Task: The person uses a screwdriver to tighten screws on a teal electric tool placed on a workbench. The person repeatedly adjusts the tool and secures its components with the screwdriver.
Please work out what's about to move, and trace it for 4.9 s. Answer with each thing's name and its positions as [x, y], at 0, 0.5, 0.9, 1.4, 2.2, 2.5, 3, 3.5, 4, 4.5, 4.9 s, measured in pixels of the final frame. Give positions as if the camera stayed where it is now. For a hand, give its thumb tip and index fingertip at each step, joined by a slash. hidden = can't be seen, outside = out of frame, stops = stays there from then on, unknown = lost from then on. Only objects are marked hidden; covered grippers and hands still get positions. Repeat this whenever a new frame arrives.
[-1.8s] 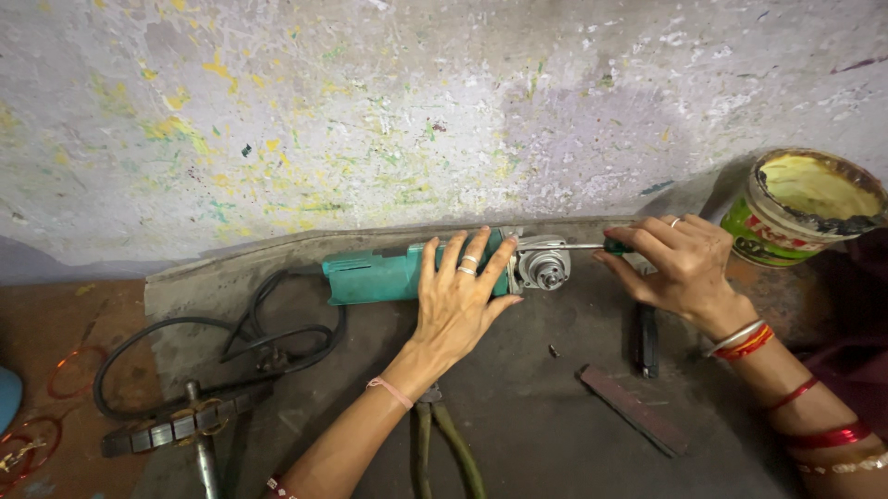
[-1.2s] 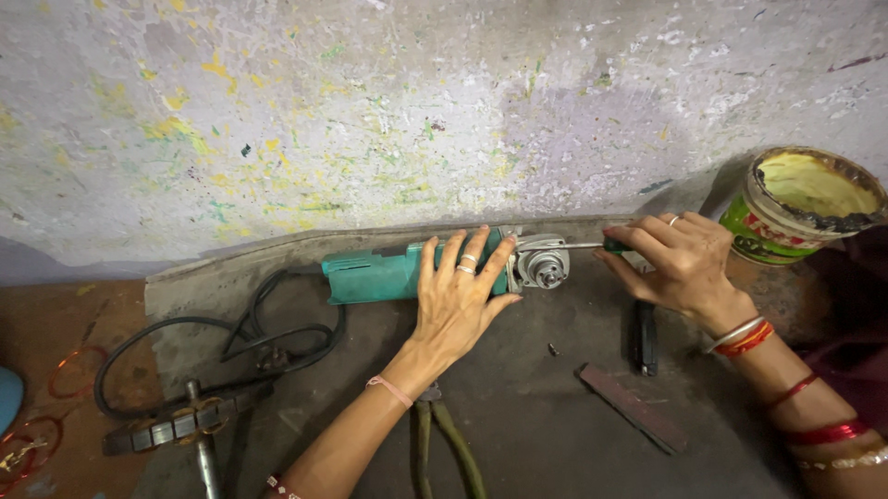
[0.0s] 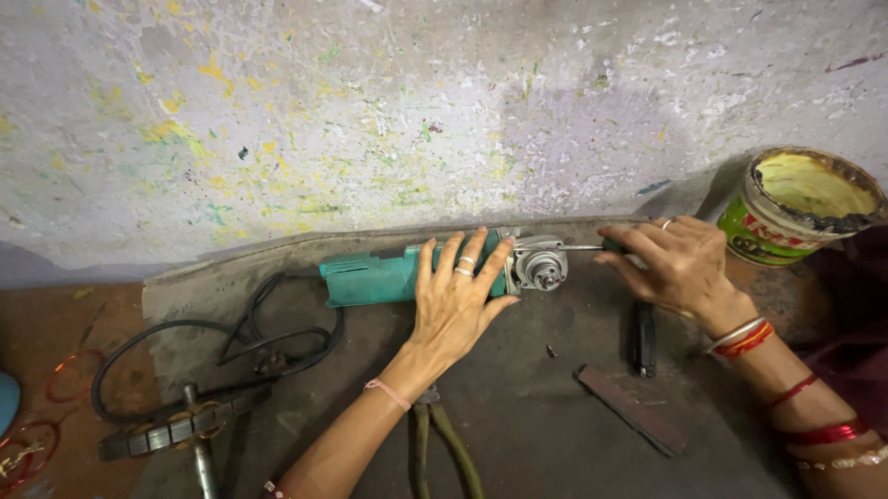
right hand: [597, 256]/[606, 231] [601, 257]/[608, 233] [600, 245]/[609, 233] [599, 241]/[601, 225] stops

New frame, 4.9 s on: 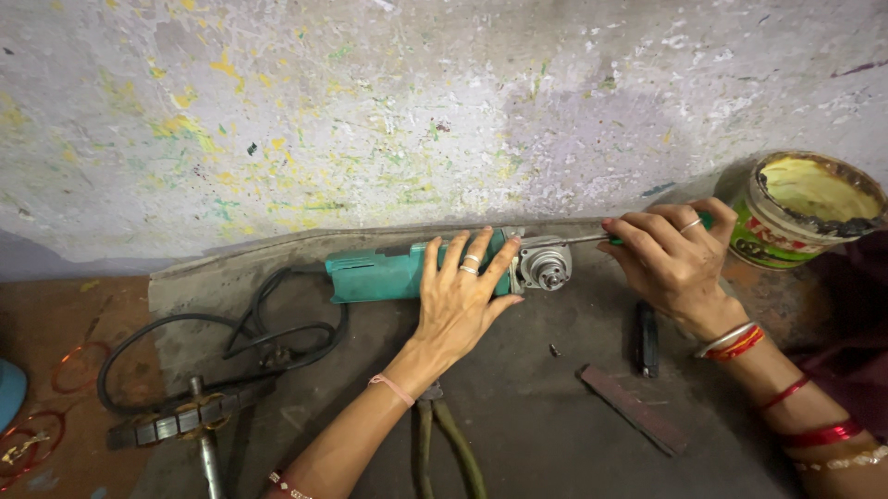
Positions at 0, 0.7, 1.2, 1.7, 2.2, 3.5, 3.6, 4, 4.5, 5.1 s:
right hand: [602, 238]/[610, 223] [603, 240]/[611, 224] [601, 245]/[603, 223] [603, 247]/[615, 230] [597, 251]/[605, 233] [608, 251]/[603, 230] [607, 251]/[602, 230] [601, 257]/[597, 237] [615, 258]/[618, 233] [605, 251]/[616, 238]

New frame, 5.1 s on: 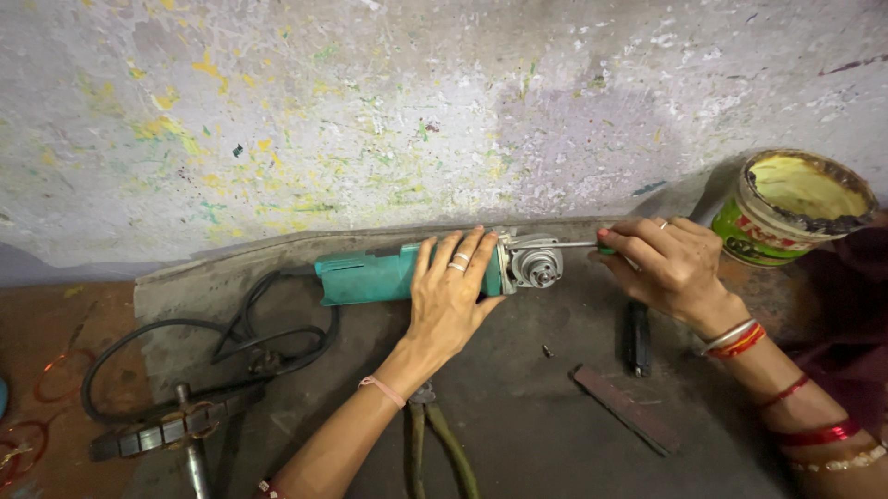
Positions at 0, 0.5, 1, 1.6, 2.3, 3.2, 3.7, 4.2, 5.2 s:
teal angle grinder: [438, 272] [443, 272] [450, 276] [446, 282] [446, 280] [446, 285] [449, 293] [457, 286] [454, 294]
green-handled screwdriver: [599, 244] [609, 243] [597, 260] [590, 266] stops
left hand: [502, 300]/[490, 233] [501, 304]/[495, 236] [495, 306]/[474, 237] [473, 317]/[459, 250] [478, 313]/[462, 247] [484, 309]/[456, 241] [466, 328]/[459, 256] [468, 323]/[475, 248] [498, 348]/[497, 254]
right hand: [596, 249]/[606, 236] [610, 248]/[616, 228] [591, 271]/[593, 249] [555, 302]/[558, 279] [542, 310]/[547, 281] [545, 316]/[544, 256] [550, 331]/[539, 270] [550, 322]/[539, 255] [528, 339]/[534, 253]

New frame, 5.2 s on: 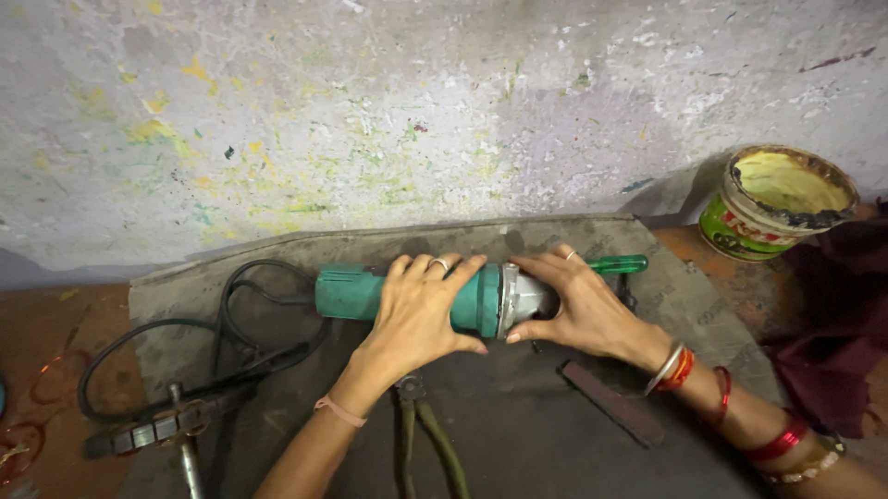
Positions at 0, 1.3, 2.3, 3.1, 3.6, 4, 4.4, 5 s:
small screw: [534, 348] [534, 348] hidden [519, 269] [512, 267] stops
left hand: [482, 351]/[478, 257] [502, 339]/[479, 250] [491, 338]/[488, 256] [498, 315]/[493, 249] stops
right hand: [511, 342]/[516, 255] [510, 329]/[502, 251] [528, 352]/[536, 335] [528, 273]/[528, 260] [521, 266]/[520, 253] [521, 267]/[519, 260] [522, 270]/[520, 259] [522, 277]/[522, 268]

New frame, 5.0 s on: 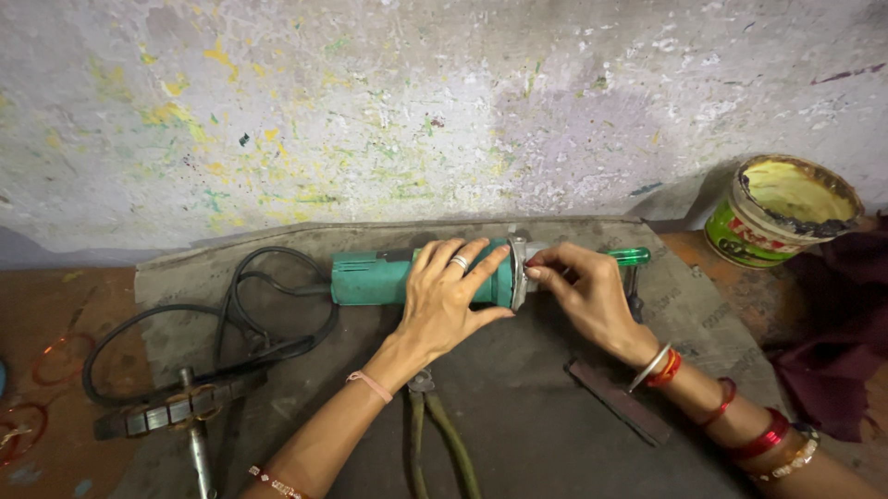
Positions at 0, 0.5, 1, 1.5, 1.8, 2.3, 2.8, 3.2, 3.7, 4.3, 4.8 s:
left hand: [509, 314]/[504, 248] [507, 316]/[504, 249] [506, 319]/[508, 254] [481, 305]/[479, 234] [475, 305]/[479, 235] [500, 329]/[484, 252] [495, 331]/[490, 256] [495, 329]/[489, 256] [490, 322]/[483, 244] stops
right hand: [534, 272]/[535, 263] [534, 274]/[537, 267] [536, 284]/[531, 269] [557, 265]/[563, 239] [518, 317]/[544, 226] [528, 334]/[519, 246] [523, 326]/[516, 251] [523, 328]/[515, 252] [531, 336]/[519, 235] [541, 312]/[533, 226] [544, 314]/[534, 224]

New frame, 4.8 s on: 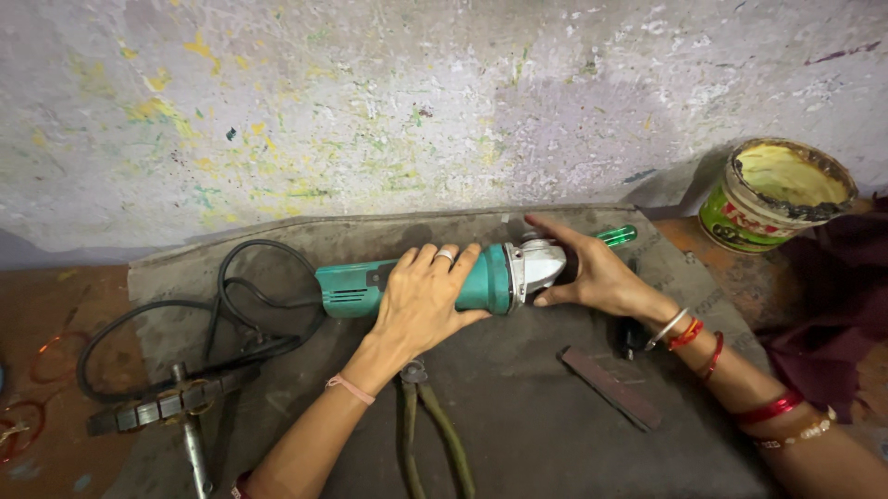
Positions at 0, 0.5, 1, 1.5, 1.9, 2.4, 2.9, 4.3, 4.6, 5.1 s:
teal angle grinder: [440, 281] [438, 282] [436, 279] [441, 268] [437, 268] [439, 263] [430, 257] [434, 267] stops
green-handled screwdriver: [570, 248] [570, 248] [570, 248] [572, 247] [576, 247] [591, 251] [623, 198] [595, 233] stops
left hand: [483, 316]/[472, 245] [484, 316]/[474, 243] [484, 313]/[509, 257] [484, 292]/[489, 231] [463, 276]/[510, 246] [477, 290]/[483, 226] [470, 282]/[473, 215] [470, 288]/[492, 235] [469, 290]/[490, 234] [470, 291]/[481, 231]
right hand: [537, 309]/[525, 216] [527, 309]/[514, 231] [586, 214]/[588, 201] [576, 260]/[564, 219] [576, 261]/[570, 235] [585, 264]/[567, 241] [621, 219]/[614, 189] [594, 248]/[588, 230] stops

